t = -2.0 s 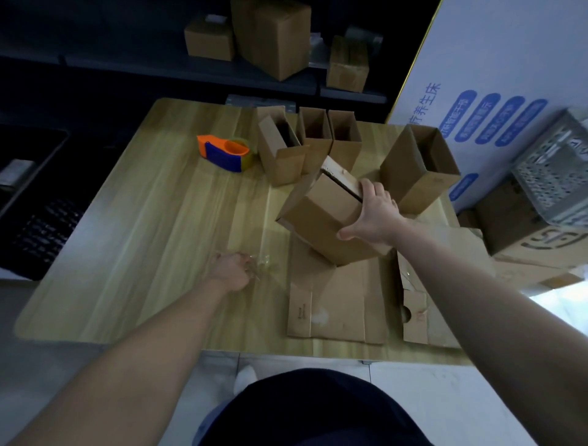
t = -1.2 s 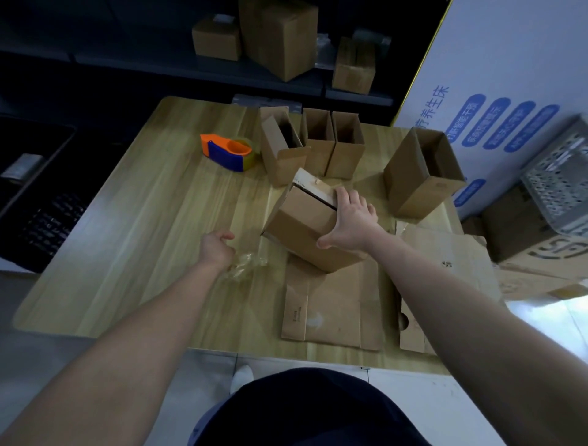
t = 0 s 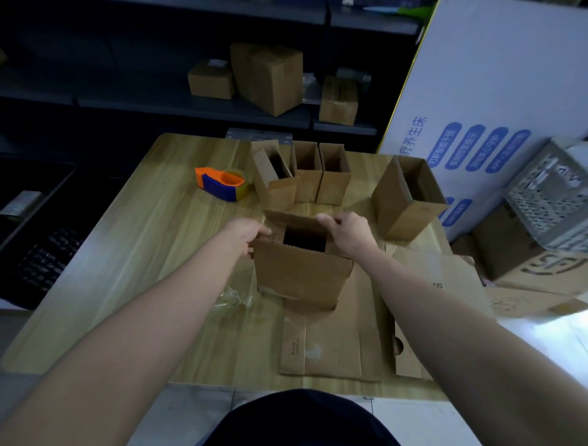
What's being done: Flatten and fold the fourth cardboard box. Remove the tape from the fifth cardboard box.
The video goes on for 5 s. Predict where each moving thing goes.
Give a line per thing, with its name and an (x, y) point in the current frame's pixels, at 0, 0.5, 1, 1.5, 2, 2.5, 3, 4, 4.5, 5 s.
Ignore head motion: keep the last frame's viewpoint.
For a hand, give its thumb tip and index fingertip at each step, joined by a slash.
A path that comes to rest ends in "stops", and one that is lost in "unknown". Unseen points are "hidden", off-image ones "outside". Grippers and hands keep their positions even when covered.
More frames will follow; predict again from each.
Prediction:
brown cardboard box with torn flap: (302, 263) (303, 257) (304, 240) (306, 251) (309, 275) (301, 306) (309, 302) (346, 305) (338, 323) (338, 323)
left hand: (271, 233)/(269, 235) (277, 219)/(267, 226) (251, 196)/(260, 199) (271, 231)/(265, 226) (285, 268)/(267, 259) (287, 302)/(264, 285) (289, 298)/(270, 280) (316, 288)/(293, 260) (340, 240)/(336, 230) (391, 202)/(378, 174)
right hand: (322, 219)/(324, 226) (320, 213)/(348, 211) (325, 225)/(327, 205) (332, 236)/(346, 227) (330, 262)/(339, 264) (314, 302)/(354, 290) (322, 304)/(362, 287) (386, 250)/(384, 242) (430, 189)/(418, 188) (457, 155)/(448, 157)

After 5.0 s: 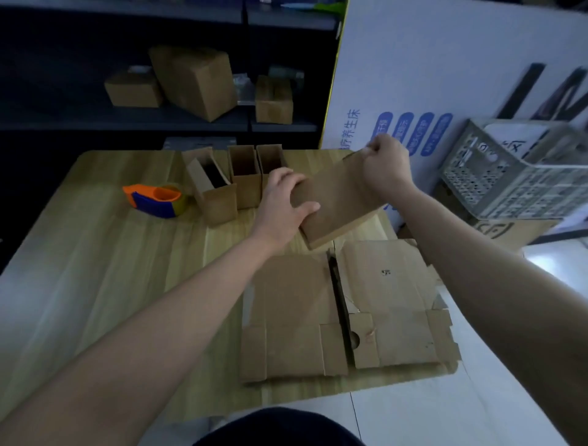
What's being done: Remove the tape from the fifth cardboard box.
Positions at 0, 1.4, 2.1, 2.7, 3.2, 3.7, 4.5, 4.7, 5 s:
large brown cardboard box: (340, 199) (305, 272) (305, 266) (309, 252) (300, 262) (286, 268) (282, 272) (284, 273) (277, 271)
clear tape strip: hidden hidden (263, 250) (287, 215) (294, 229) (283, 234) (270, 228) (279, 235) (236, 212)
left hand: (318, 201)/(303, 174) (282, 240)/(286, 239) (266, 244)/(254, 235) (282, 201)/(285, 202) (293, 220)/(292, 226) (269, 222)/(261, 213) (258, 205)/(249, 206) (276, 232)/(274, 230) (218, 210)/(221, 203)
right hand: (373, 147)/(368, 149) (299, 263)/(312, 222) (296, 261)/(312, 216) (311, 261)/(329, 195) (299, 269)/(329, 212) (293, 289)/(326, 234) (289, 286)/(320, 232) (289, 287)/(320, 233) (287, 292)/(315, 235)

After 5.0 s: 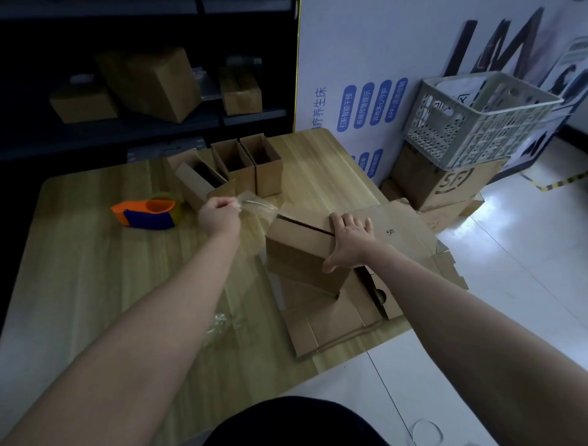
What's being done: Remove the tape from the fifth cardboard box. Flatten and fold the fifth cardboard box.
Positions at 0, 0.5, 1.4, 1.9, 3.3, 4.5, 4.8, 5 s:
large brown cardboard box: (303, 251) (310, 242) (265, 239) (271, 246) (275, 199) (269, 199) (282, 202) (282, 204)
clear tape strip: (256, 204) (188, 215) (223, 319) (237, 320) stops
left hand: (235, 207)/(237, 199) (168, 230)/(176, 226) (214, 316)/(215, 312) (225, 265)/(224, 254) (222, 196)/(218, 192) (204, 190)/(223, 205) (252, 229)/(247, 237) (268, 241)/(265, 242)
right hand: (320, 267)/(329, 211) (327, 256)/(340, 204) (283, 261)/(299, 208) (282, 268)/(300, 214) (288, 202)/(334, 189) (316, 229)/(318, 219) (327, 219)/(325, 202) (317, 207)/(319, 206)

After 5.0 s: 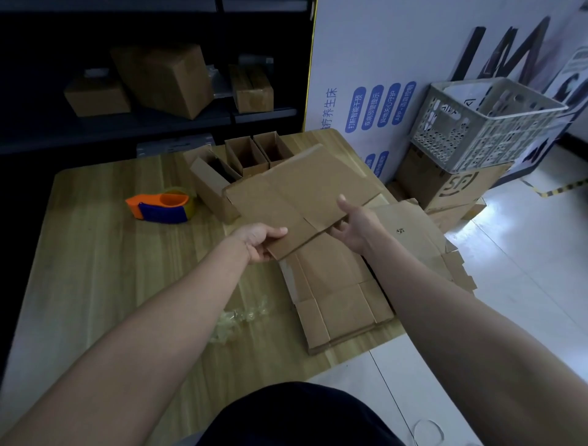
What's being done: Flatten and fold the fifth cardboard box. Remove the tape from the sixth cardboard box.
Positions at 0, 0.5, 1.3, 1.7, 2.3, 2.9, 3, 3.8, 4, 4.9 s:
brown cardboard box with torn flap: (334, 292) (334, 292) (334, 292) (334, 292) (334, 292) (334, 292) (334, 292) (334, 292) (334, 292) (334, 267)
large brown cardboard box: (301, 200) (313, 250) (338, 245) (374, 252) (341, 253) (426, 263) (426, 263) (403, 262) stops
flat pale cardboard with thumb notch: (415, 243) (415, 243) (418, 252) (414, 248) (356, 189) (346, 188) stops
left hand: (286, 235)/(283, 236) (297, 241)/(276, 243) (320, 238)/(301, 245) (351, 249)/(333, 256) (322, 252)/(296, 261) (399, 271)/(384, 276) (395, 277)/(378, 275) (378, 280)/(362, 243) (380, 278)/(363, 242) (299, 280)/(280, 280)
right hand: (335, 203)/(336, 202) (353, 226)/(354, 223) (404, 251)/(420, 257) (413, 269)/(437, 286) (385, 210)/(380, 216) (421, 248)/(427, 247) (422, 249)/(427, 245) (397, 257)/(409, 227) (396, 254)/(406, 225) (339, 264)/(338, 261)

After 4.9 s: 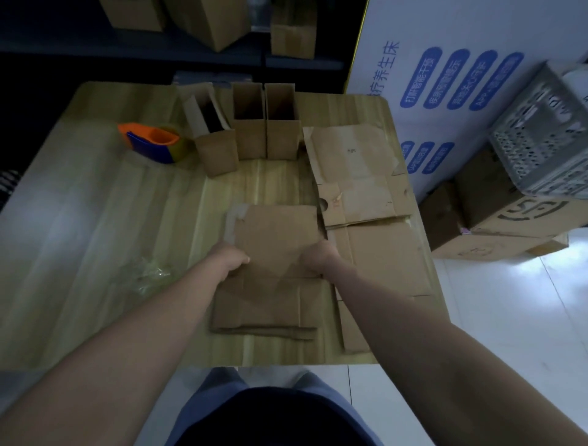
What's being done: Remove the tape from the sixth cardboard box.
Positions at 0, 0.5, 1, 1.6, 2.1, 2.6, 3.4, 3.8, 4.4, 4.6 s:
brown cardboard box with torn flap: (272, 265) (256, 234) (265, 218) stops
small narrow cardboard box: (282, 121) (282, 121) (282, 121) (281, 121) (291, 121) (284, 218) (297, 283) (298, 282) (301, 286) (301, 287)
flat brown cardboard box with small print: (271, 333) (263, 297) (267, 282) (268, 282) (268, 282) (268, 282) hidden hidden hidden hidden
left hand: (251, 262)/(236, 254) (231, 233)/(228, 228) (229, 216)/(226, 218) (246, 152)/(251, 149) (264, 145)/(253, 121) (246, 214)/(248, 194) (287, 280)/(286, 261) (274, 274)/(271, 267) (266, 270)/(267, 272) (271, 273)/(266, 273)
right hand: (301, 259)/(307, 256) (288, 234)/(289, 238) (303, 197)/(307, 199) (298, 130)/(293, 125) (304, 89)/(312, 87) (300, 193)/(302, 195) (314, 265)/(314, 271) (318, 264)/(316, 276) (321, 273)/(322, 277) (321, 276)/(322, 279)

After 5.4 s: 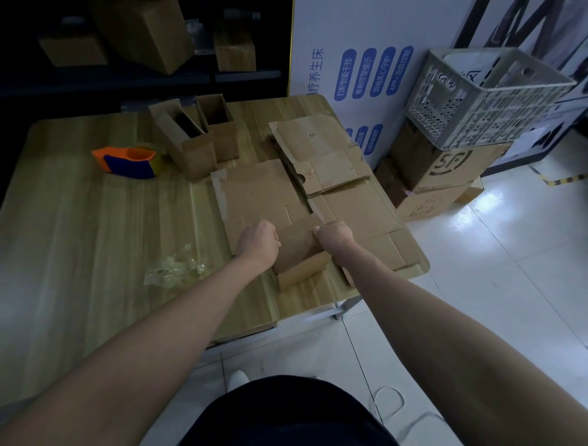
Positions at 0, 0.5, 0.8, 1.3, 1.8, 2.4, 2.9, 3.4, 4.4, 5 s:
small narrow cardboard box: (300, 250) (301, 253) (299, 252) (303, 253) (302, 254) (303, 263) (307, 257) (314, 235) (319, 220) (300, 209)
left hand: (276, 241)/(276, 245) (272, 241)/(272, 243) (272, 239)/(272, 243) (263, 243)/(275, 245) (273, 242)/(276, 248) (269, 248)/(273, 246) (292, 244)/(283, 238) (269, 199)/(266, 200) (298, 192)/(282, 207) (258, 181)/(256, 185)

